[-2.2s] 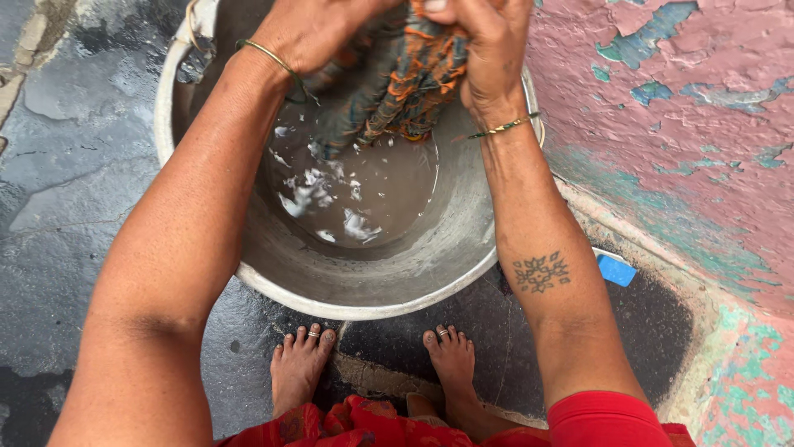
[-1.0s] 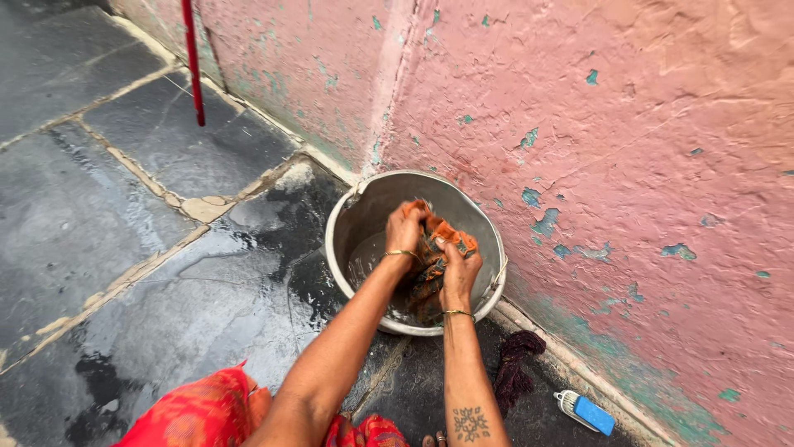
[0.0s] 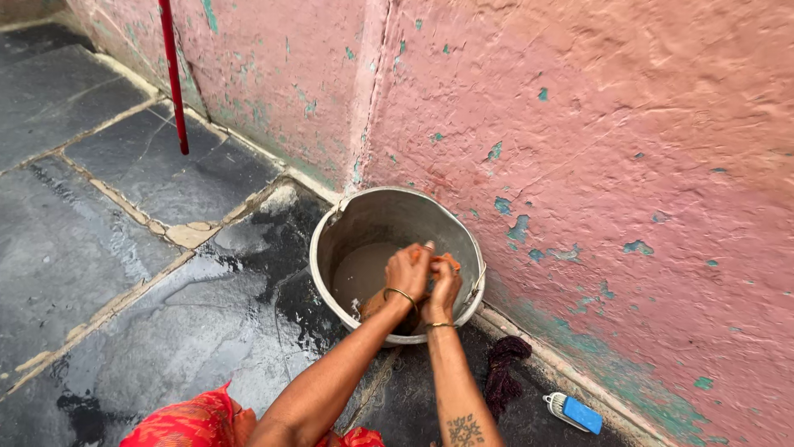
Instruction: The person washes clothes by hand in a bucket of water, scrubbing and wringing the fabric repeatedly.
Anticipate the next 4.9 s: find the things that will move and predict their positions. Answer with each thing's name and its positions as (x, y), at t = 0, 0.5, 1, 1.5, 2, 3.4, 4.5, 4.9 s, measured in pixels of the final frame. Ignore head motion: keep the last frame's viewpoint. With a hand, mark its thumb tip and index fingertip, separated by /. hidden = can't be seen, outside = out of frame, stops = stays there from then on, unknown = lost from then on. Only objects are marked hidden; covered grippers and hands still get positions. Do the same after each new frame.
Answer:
orange and teal patterned cloth: (431, 276) (395, 231) (383, 189) (394, 158) (390, 130) (371, 139) (368, 105) (375, 110)
left hand: (430, 245)/(425, 255) (394, 179)/(388, 183) (366, 113)/(358, 127) (400, 121)/(391, 133) (388, 85)/(368, 83) (343, 66)/(348, 69) (327, 65)/(332, 25) (342, 72)/(348, 43)
right hand: (437, 264)/(427, 260) (412, 203)/(410, 196) (404, 125)/(412, 128) (407, 61)/(397, 90) (426, 46)/(400, 56) (380, 54)/(386, 96) (405, 70)/(417, 40) (420, 40)/(411, 54)

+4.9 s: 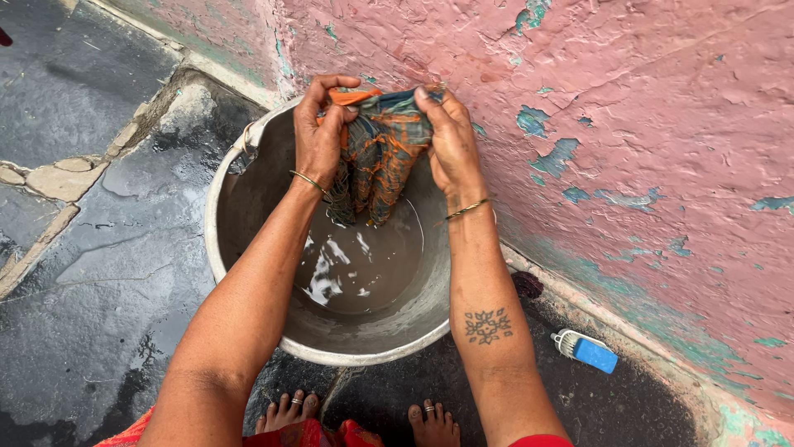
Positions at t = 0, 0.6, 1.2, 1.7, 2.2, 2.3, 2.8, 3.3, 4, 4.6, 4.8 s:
orange and teal patterned cloth: (377, 151) (381, 183) (372, 175) (382, 171) (365, 181) (341, 203) (395, 202) (375, 172) (373, 160) (382, 184) (364, 183)
left hand: (347, 115)/(353, 89) (380, 120)/(374, 146) (336, 93)/(347, 122) (364, 101)/(363, 127) (339, 92)/(343, 126) (338, 98)/(343, 128) (391, 126)/(388, 149) (338, 91)/(350, 127) (299, 82)/(326, 108) (369, 107)/(376, 135) (337, 92)/(350, 128)
right hand: (422, 90)/(413, 101) (405, 99)/(401, 120) (405, 88)/(392, 130) (423, 85)/(417, 112) (372, 111)/(373, 141) (347, 126)/(353, 153) (412, 101)/(407, 134) (405, 92)/(400, 131) (412, 89)/(398, 106) (392, 103)/(392, 133) (366, 114)/(370, 146)

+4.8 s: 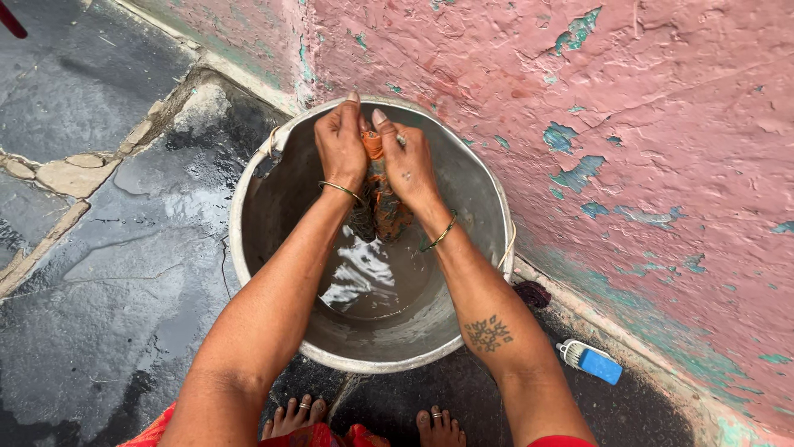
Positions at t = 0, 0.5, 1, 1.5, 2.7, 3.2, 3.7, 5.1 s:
orange and teal patterned cloth: (377, 184) (383, 173) (412, 164) (358, 174) (395, 156) (396, 182) (383, 167) (408, 162)
left hand: (356, 92)/(366, 128) (335, 79)/(347, 112) (415, 148)/(408, 131) (347, 96)/(356, 111) (331, 73)/(350, 106) (378, 105)/(383, 138) (303, 76)/(326, 112) (393, 107)/(377, 136)
right hand: (383, 116)/(385, 147) (391, 142)/(393, 130) (472, 87)/(463, 107) (346, 141)/(369, 145) (447, 87)/(433, 108) (409, 104)/(403, 123) (381, 139)/(392, 118) (449, 107)/(445, 95)

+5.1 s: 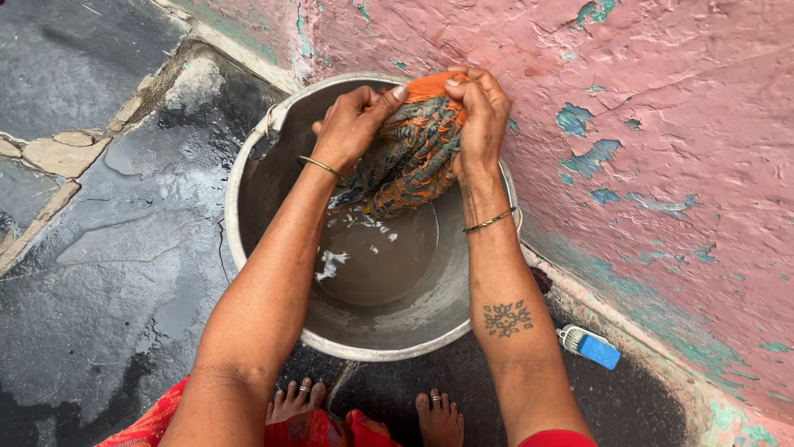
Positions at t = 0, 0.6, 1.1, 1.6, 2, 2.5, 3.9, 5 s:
orange and teal patterned cloth: (409, 147) (375, 157) (411, 149) (410, 133) (389, 162) (414, 144) (414, 135) (408, 150)
left hand: (394, 88)/(376, 118) (348, 72)/(363, 93) (384, 95)/(389, 71) (350, 75)/(351, 74) (362, 82)/(374, 105) (392, 75)/(387, 64) (389, 69)/(385, 66) (434, 111)/(401, 91)
right hand: (454, 88)/(449, 74) (384, 109)/(385, 123) (464, 78)/(454, 92) (483, 76)/(470, 89) (404, 99)/(399, 113) (455, 73)/(446, 74) (470, 71)/(460, 87) (449, 76)/(447, 99)

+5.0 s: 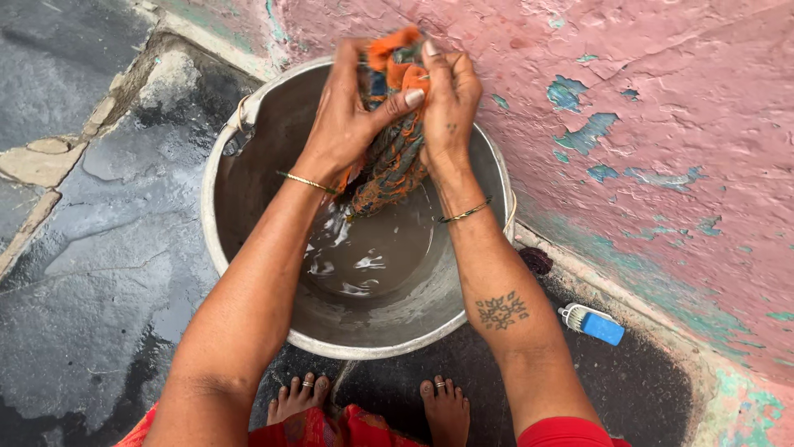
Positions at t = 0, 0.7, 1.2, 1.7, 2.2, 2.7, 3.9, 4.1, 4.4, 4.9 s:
orange and teal patterned cloth: (395, 134) (382, 149) (403, 151) (377, 127) (369, 145) (399, 151) (384, 159) (392, 150) (387, 135) (352, 104)
left hand: (419, 90)/(382, 70) (358, 65)/(358, 93) (439, 122)/(412, 85) (332, 45)/(331, 65) (368, 71)/(361, 89) (433, 110)/(410, 96) (397, 83)/(377, 89) (423, 101)/(387, 71) (380, 71)/(358, 69) (289, 36)/(287, 32)
right hand: (435, 49)/(433, 76) (409, 60)/(410, 89) (466, 42)/(444, 73) (430, 56)/(417, 80) (392, 71)/(382, 100) (460, 45)/(442, 81) (411, 54)/(398, 86) (441, 49)/(422, 88) (407, 64)/(404, 73) (385, 77)/(400, 75)

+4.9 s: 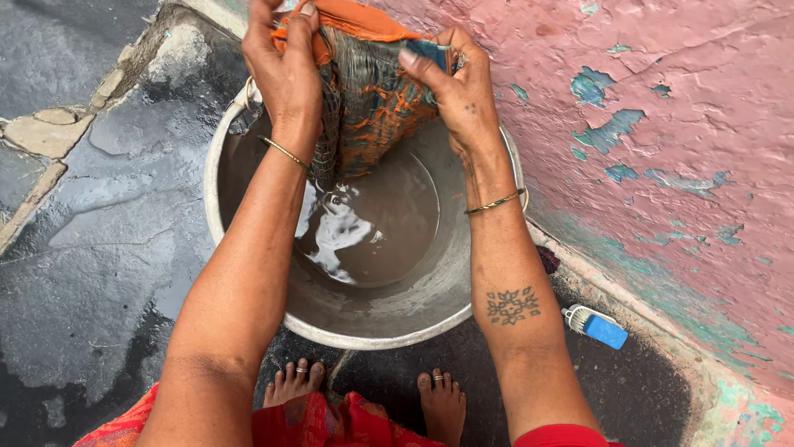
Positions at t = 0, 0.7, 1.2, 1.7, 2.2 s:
orange and teal patterned cloth: (368, 87) (409, 134) (382, 97) (363, 98) (425, 134)
left hand: (307, 11)/(305, 7) (450, 100)/(422, 79) (335, 15)/(345, 23) (322, 12)/(330, 25) (447, 94)/(431, 101)
right hand: (404, 60)/(420, 59) (461, 27)/(446, 59) (394, 77)/(409, 36) (392, 70)/(404, 43) (476, 27)/(458, 65)

